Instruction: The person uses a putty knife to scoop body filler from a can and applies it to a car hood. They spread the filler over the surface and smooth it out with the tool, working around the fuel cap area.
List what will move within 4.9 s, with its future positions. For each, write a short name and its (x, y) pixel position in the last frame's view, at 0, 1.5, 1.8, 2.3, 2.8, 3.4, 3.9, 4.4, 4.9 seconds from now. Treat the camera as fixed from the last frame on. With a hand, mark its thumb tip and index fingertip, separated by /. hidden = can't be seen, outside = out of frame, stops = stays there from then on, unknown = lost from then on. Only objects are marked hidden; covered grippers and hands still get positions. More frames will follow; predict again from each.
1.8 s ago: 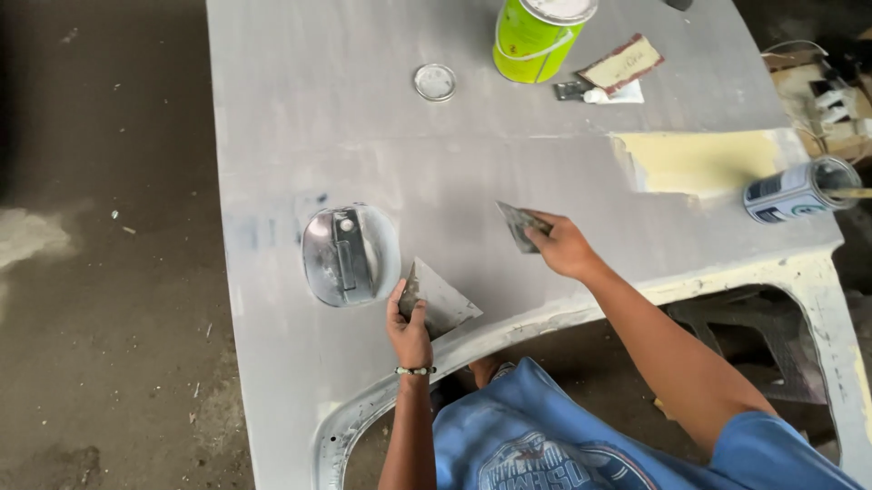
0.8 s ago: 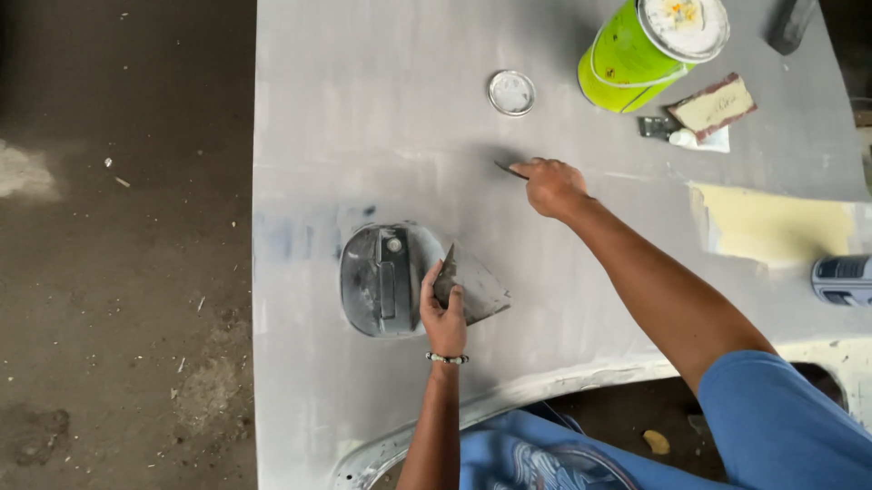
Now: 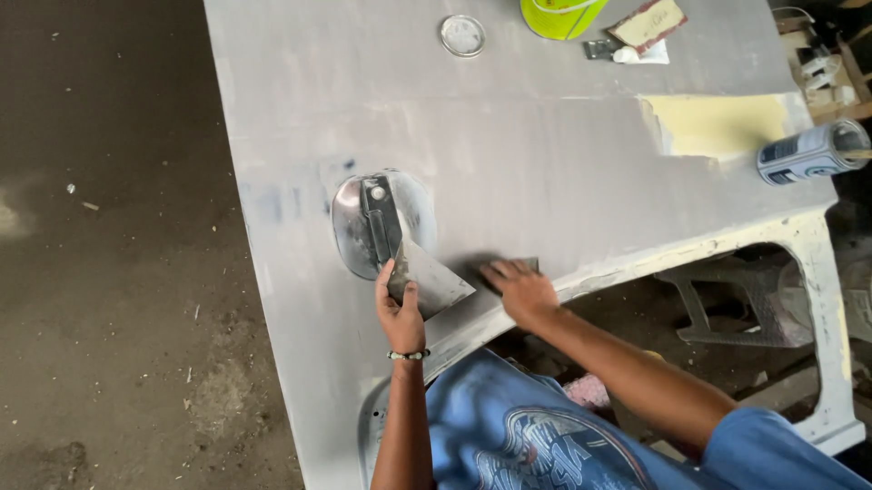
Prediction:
metal putty spreader: (429, 282) (550, 233) (709, 170) (865, 108) (853, 97) (837, 112) (838, 117) (843, 118) (780, 120)
metal putty spreader: (515, 269) (649, 269) (793, 215) outside (804, 159) (847, 167) (861, 183) (817, 176) (869, 170)
left hand: (411, 284)/(393, 260) (534, 226)/(525, 196) (687, 178)/(682, 138) (851, 119)/(847, 77) (836, 105)/(839, 61) (823, 122)/(820, 78) (822, 124)/(824, 78) (830, 113)/(827, 75) (776, 119)/(753, 111)
right hand: (514, 290)/(486, 265) (659, 278)/(658, 264) (801, 255)/(809, 214) outside (830, 144)/(809, 148) outside/(850, 157) outside/(866, 169) (841, 163)/(819, 171) outside/(865, 169)

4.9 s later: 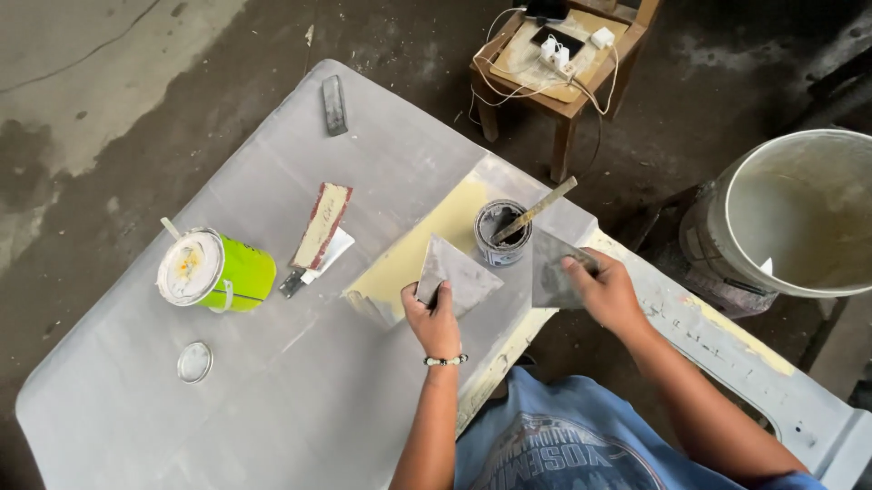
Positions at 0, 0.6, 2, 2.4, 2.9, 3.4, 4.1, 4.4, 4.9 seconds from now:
metal putty spreader: (456, 276) (483, 262) (458, 246) (456, 235) (472, 244) (467, 238) (470, 268) (477, 272) (476, 305)
metal putty spreader: (560, 271) (490, 282) (468, 276) (465, 247) (482, 242) (477, 248) (545, 247) (479, 334) (492, 271)
left hand: (445, 285)/(430, 284) (465, 265)/(487, 241) (430, 235)/(461, 217) (424, 224)/(458, 207) (452, 232)/(472, 217) (450, 238)/(477, 226) (445, 255)/(453, 247) (469, 261)/(505, 263) (485, 271)/(509, 278)
right hand: (565, 264)/(562, 266) (509, 312)/(493, 273) (488, 298)/(466, 265) (485, 280)/(464, 240) (496, 257)/(483, 216) (491, 283)/(471, 239) (559, 248)/(553, 236) (504, 353)/(478, 351) (522, 304)/(488, 286)

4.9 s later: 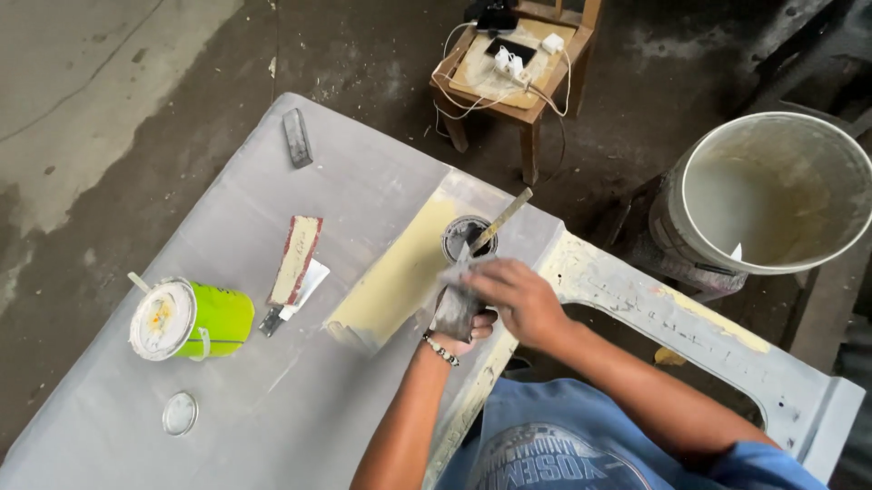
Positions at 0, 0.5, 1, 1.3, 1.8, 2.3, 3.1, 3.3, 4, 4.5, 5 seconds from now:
metal putty spreader: (454, 310) (447, 304) (445, 303) (440, 315) (442, 327) (493, 343) (498, 283) (492, 302) (473, 363) (562, 357) (566, 333)
metal putty spreader: (461, 276) (461, 280) (460, 289) (459, 288) (491, 280) (518, 274) (612, 304) (564, 310) (535, 399) (557, 394) (565, 376)
left hand: (460, 276)/(483, 281) (467, 282)/(479, 289) (474, 299)/(487, 295) (448, 288)/(471, 299) (452, 302)/(481, 310) (501, 307)/(512, 326) (501, 290)/(496, 285) (543, 308)/(544, 308) (457, 387)/(460, 389) (450, 384)/(405, 366) (457, 331)/(413, 319)
right hand: (493, 306)/(457, 292) (487, 309)/(454, 295) (478, 333)/(447, 316) (491, 312)/(455, 295) (479, 324)/(453, 302) (521, 248)/(523, 241) (630, 297)/(626, 300) (579, 331)/(577, 308) (547, 376)/(522, 370) (571, 379)/(555, 372) (580, 355)/(562, 345)

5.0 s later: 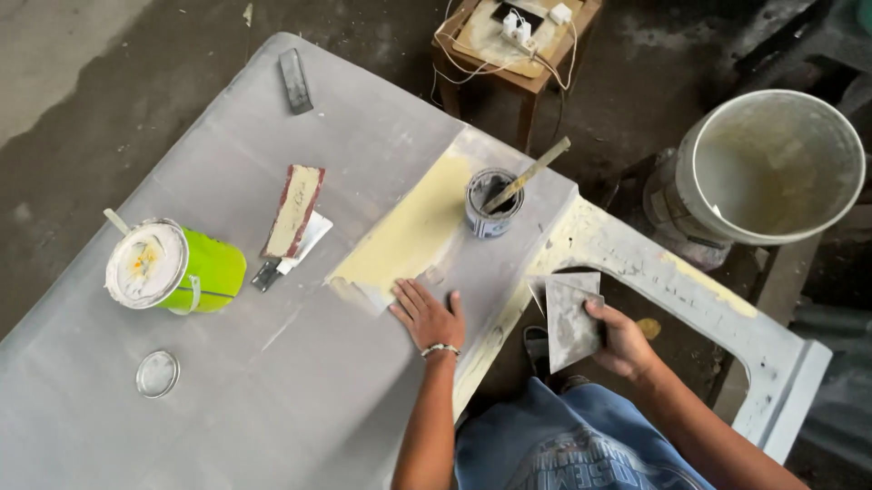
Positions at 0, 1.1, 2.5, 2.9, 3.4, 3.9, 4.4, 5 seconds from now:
metal putty spreader: (572, 283) (647, 218) (529, 366) (476, 437) (437, 464) (457, 482) (449, 479) outside
metal putty spreader: (572, 325) (656, 263) (559, 324) (495, 379) (461, 474) (443, 488) (446, 447) (450, 403)
left hand: (456, 290)/(409, 278) (585, 193)/(542, 172) (517, 384)/(526, 379) (470, 447)/(476, 454) (417, 470)/(413, 450) (429, 463)/(457, 433) (439, 458)/(461, 448) (456, 484)/(470, 459)
right hand: (589, 302)/(567, 297) (674, 237)/(646, 236) (560, 303)/(558, 309) (504, 365)/(493, 364) (475, 464)/(455, 456) (478, 480)/outside (480, 456)/(437, 489) (454, 403)/(445, 388)

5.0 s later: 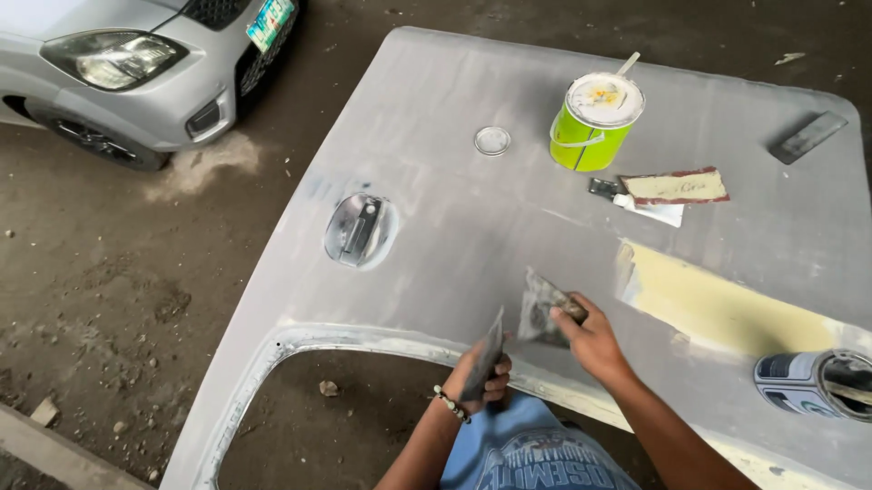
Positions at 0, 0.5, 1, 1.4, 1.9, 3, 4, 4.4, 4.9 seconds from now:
metal putty spreader: (484, 358) (510, 360) (542, 354) (529, 360) (450, 318) (493, 278) (499, 270) (501, 279) (502, 286)
metal putty spreader: (546, 309) (541, 333) (590, 344) (570, 345) (485, 294) (589, 177) (568, 204) (545, 208) (539, 172)
small putty can with stir stick: (815, 385) (815, 385) (815, 385) (798, 354) (526, 253) (473, 198) stops
left hand: (493, 335)/(514, 341) (519, 337)/(531, 344) (553, 340)/(563, 350) (540, 346)/(545, 359) (458, 305)/(469, 315) (510, 253)/(522, 273) (514, 245)/(527, 264) (512, 254)/(524, 271) (512, 261)/(520, 278)
right hand: (551, 310)/(554, 301) (565, 338)/(560, 340) (758, 353)/(833, 377) (752, 348)/(838, 361) (508, 273)/(545, 242) (607, 187)/(597, 171) (589, 205)/(575, 198) (573, 206)/(556, 202) (557, 183)/(543, 178)

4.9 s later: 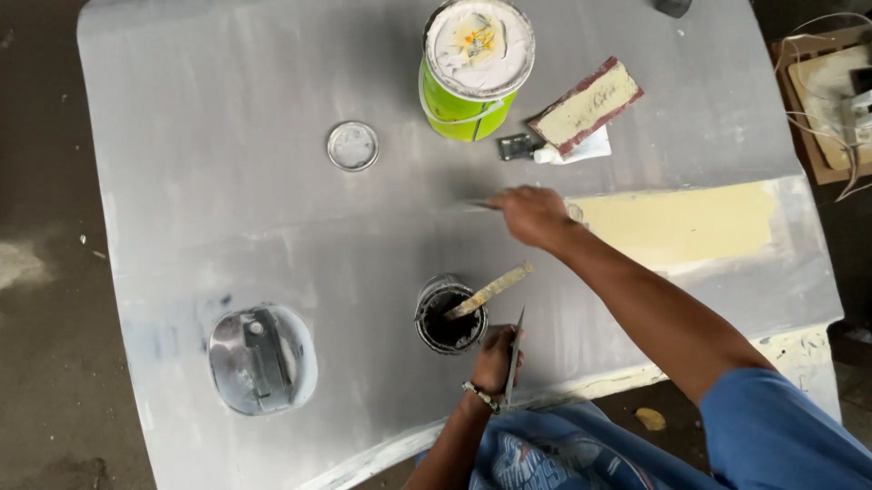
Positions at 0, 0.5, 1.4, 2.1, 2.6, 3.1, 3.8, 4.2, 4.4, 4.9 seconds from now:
metal putty spreader: (514, 358) (512, 354) (502, 378) (470, 443) (439, 449) (433, 425) (462, 440) (489, 440) (462, 475) outside
metal putty spreader: (482, 206) (477, 248) (556, 251) (496, 373) (465, 378) (475, 359) (487, 378) (516, 369) (482, 396) (414, 480)
small putty can with stir stick: (451, 314) (451, 314) (451, 314) (478, 315) (479, 293) (479, 293) (479, 293) (479, 293) (479, 293) (419, 352)
left hand: (507, 325)/(522, 333) (506, 325)/(522, 334) (503, 334)/(514, 335) (470, 388)/(469, 394) (444, 398)/(445, 410) (456, 369)/(440, 382) (470, 385)/(472, 402) (496, 391)/(499, 404) (467, 416)/(472, 432) outside
right hand: (515, 216)/(488, 208) (501, 238)/(479, 235) (565, 256)/(560, 250) (512, 316)/(490, 305) (459, 320)/(472, 279) (644, 315)/(690, 305) (592, 235)/(630, 212) (512, 301)/(509, 268) (493, 299)/(505, 264) (402, 348)/(454, 281)

